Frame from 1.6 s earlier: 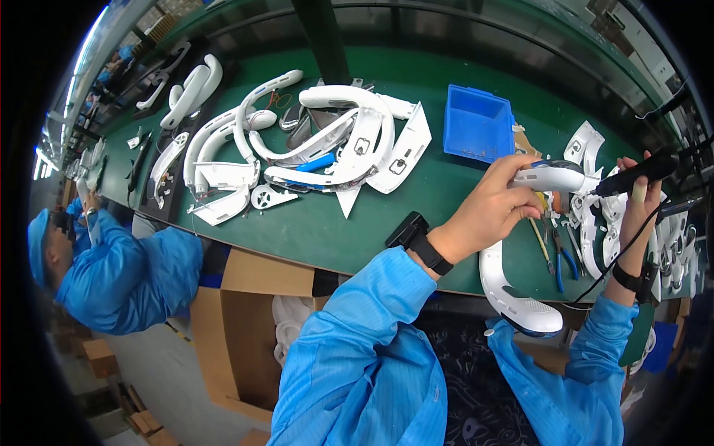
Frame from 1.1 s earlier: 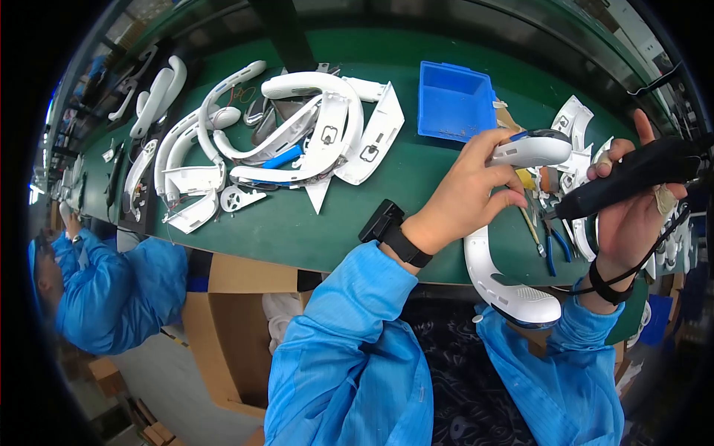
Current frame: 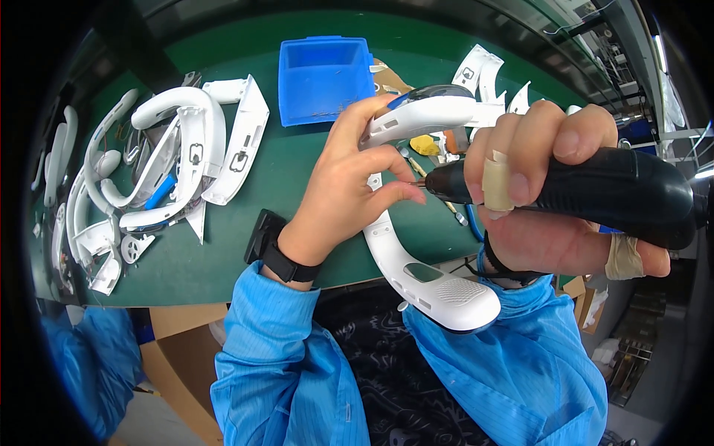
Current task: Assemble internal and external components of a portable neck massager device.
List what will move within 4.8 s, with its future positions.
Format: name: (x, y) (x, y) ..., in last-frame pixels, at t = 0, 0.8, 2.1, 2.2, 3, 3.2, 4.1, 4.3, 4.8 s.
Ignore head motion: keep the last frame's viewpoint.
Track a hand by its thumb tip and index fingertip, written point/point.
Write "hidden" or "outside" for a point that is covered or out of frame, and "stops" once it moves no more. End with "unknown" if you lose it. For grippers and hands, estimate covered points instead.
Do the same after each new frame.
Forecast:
white U-shaped neck massager: (379, 229) (378, 222) (375, 231) (375, 229) (379, 223) (378, 225) (373, 216) stops
black electric screwdriver: (569, 187) (511, 217) (486, 231) (486, 223) (555, 195) (550, 198) (491, 227) (479, 225) (465, 240)
left hand: (414, 197)/(408, 175) (408, 174)/(401, 160) (407, 180)/(406, 163) (407, 177)/(404, 160) (409, 198)/(397, 178) (407, 199)/(393, 179) (367, 159)/(405, 152) stops
right hand: (656, 296)/(590, 140) (590, 285)/(483, 189) (556, 298)/(449, 214) (560, 285)/(446, 199) (648, 297)/(584, 152) (637, 307)/(577, 162) (584, 290)/(465, 205) (569, 301)/(440, 217) (545, 325)/(433, 237)

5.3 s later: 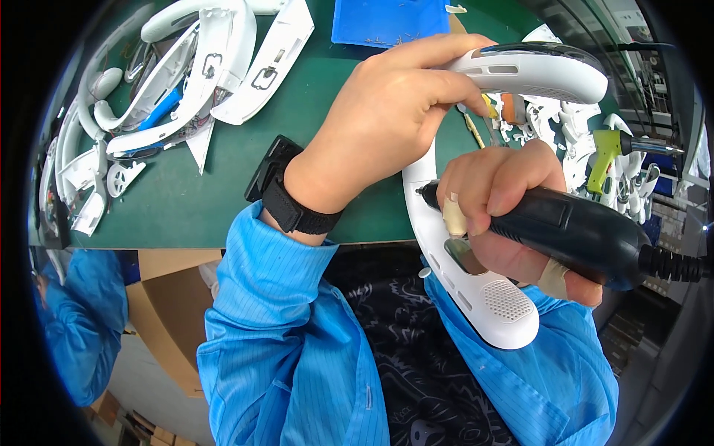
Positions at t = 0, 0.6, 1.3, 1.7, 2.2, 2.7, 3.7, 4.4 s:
white U-shaped neck massager: (419, 172) (445, 149) (532, 190) (467, 339) (379, 331) (406, 328) hidden hidden
black electric screwdriver: (547, 225) (687, 184) (688, 161) (688, 147) stops
white neck massager with blue battery: (236, 31) (236, 31) (236, 31) (236, 31) (236, 31) (236, 31) (236, 31) (206, 9)
left hand: (439, 97)/(479, 100) (440, 96)/(447, 107) (448, 297)/(488, 383) (428, 301)/(423, 279) (278, 138)/(288, 119) (357, 148)/(353, 130) (264, 276)/(263, 252) (233, 268)/(232, 258)
right hand: (599, 322)/(510, 197) (667, 182)/(632, 108) (523, 280)/(493, 240) (473, 368)/(473, 358) (374, 344)/(375, 346) (393, 330)/(389, 334) (411, 219)/(401, 185) (251, 37)/(236, 40)

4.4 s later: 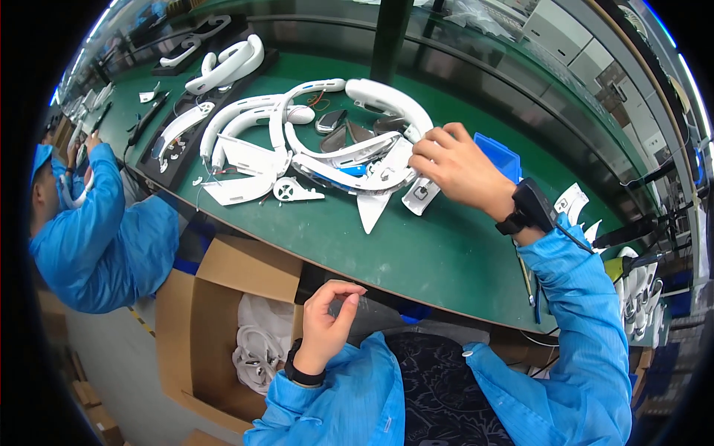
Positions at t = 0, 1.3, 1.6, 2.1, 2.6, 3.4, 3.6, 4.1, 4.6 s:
white neck massager with blue battery: (411, 134) (548, 265) (541, 269) (529, 266) (500, 265) (496, 270) stops
left hand: (354, 296)/(357, 289) (505, 273)/(503, 222) (510, 287)/(513, 245) (496, 269)/(516, 241) (497, 297)/(496, 267) (497, 309)/(497, 278) (495, 311)/(496, 281) (498, 313)/(501, 288) (493, 316)/(503, 286)
right hand: (430, 168)/(423, 164) (561, 312)/(547, 289) (559, 319)/(541, 300) (526, 343)/(532, 314) (502, 358)/(511, 329) (491, 366)/(505, 335) (489, 364)/(503, 334) (486, 366)/(500, 334) (484, 369)/(500, 335)

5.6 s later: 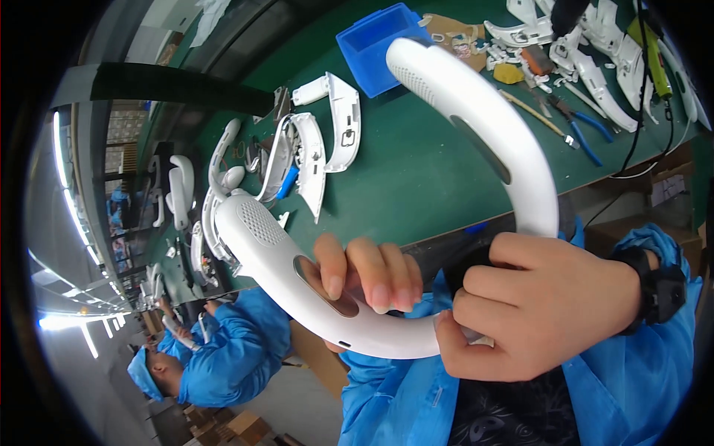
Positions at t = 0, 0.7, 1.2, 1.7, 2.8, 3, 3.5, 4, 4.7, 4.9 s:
white neck massager with blue battery: (430, 334) (429, 340) (428, 335) (432, 329) (442, 323) (444, 328) (387, 200) (406, 193) (377, 233) (382, 234)
left hand: (320, 338)/(331, 287) (324, 298)/(354, 302) (329, 309)/(328, 279) (329, 334)/(337, 262) (319, 266)/(335, 256) (316, 276)/(329, 243) (415, 298)/(371, 163) (436, 285)/(393, 176) (376, 338)/(366, 185) (392, 324)/(367, 184)
right hand: (474, 314)/(466, 323) (471, 331)/(489, 326) (475, 330)/(479, 325) (487, 328)/(489, 321) (499, 309)/(496, 313) (498, 316)/(487, 307) (492, 306)/(472, 260) (492, 305)/(474, 264) (485, 326)/(460, 288) (486, 326)/(462, 283)

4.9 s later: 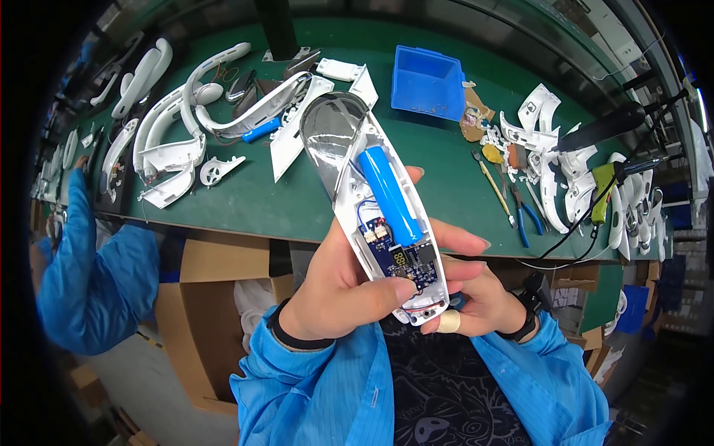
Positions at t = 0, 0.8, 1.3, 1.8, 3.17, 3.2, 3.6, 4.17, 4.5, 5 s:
white neck massager with blue battery: (382, 212) (390, 213) (323, 278) (234, 305) (306, 240) (305, 241) (331, 227) (285, 211) (272, 201) (278, 203)
white cover panel with display window: (364, 87) (364, 87) (364, 87) (352, 99) (405, 182) (419, 167) (395, 188) (379, 214) (394, 218) (411, 223)
left hand: (423, 281)/(404, 162) (423, 272)/(417, 169) (330, 401)/(353, 215) (246, 395)/(203, 234) (253, 257)/(305, 184) (243, 254)/(304, 179) (254, 228)/(311, 168) (310, 254)/(337, 160) (320, 285)/(349, 165) (331, 281)/(350, 157)
right hand: (423, 335)/(414, 289) (427, 333)/(420, 288) (430, 372)/(404, 330) (340, 153)/(339, 136) (463, 242)/(475, 170) (469, 243)/(480, 165) (435, 278)/(441, 198) (429, 290)/(445, 206) (425, 295)/(443, 211) (416, 299)/(438, 218)

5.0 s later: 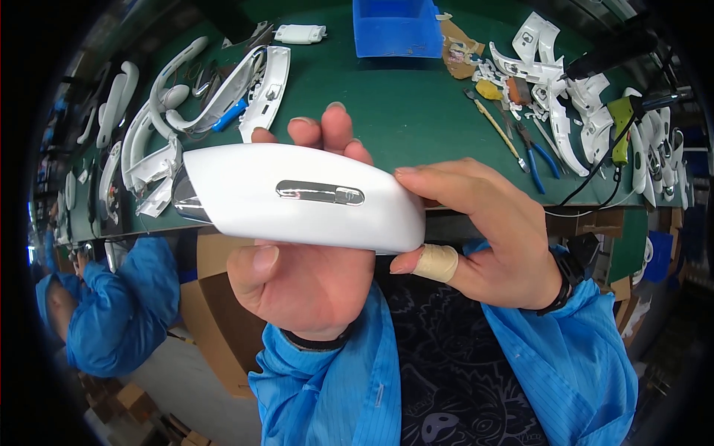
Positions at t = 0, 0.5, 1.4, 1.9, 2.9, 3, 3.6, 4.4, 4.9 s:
white neck massager with blue battery: (192, 201) (267, 224) (298, 213) (302, 211) (306, 223) (306, 227) (289, 250) (439, 228) (425, 220)
white cover panel with display window: (303, 196) (250, 224) (264, 223) (279, 215) (306, 232) (298, 242) (186, 363) (487, 196) (476, 185)
left hand: (270, 273)/(271, 123) (253, 242)/(280, 109) (310, 230)/(341, 115) (329, 236)/(349, 130) (338, 260)/(361, 139) (348, 277)/(344, 137) (406, 374)/(384, 195) (391, 204)/(344, 124) (363, 192)/(328, 121)
right hand: (397, 275)/(404, 172) (402, 268)/(406, 173) (445, 202)/(415, 197) (455, 172)/(418, 218) (445, 193)/(422, 228) (443, 197)/(422, 230) (469, 271)/(439, 250) (421, 280)/(459, 235) (427, 272)/(462, 239)

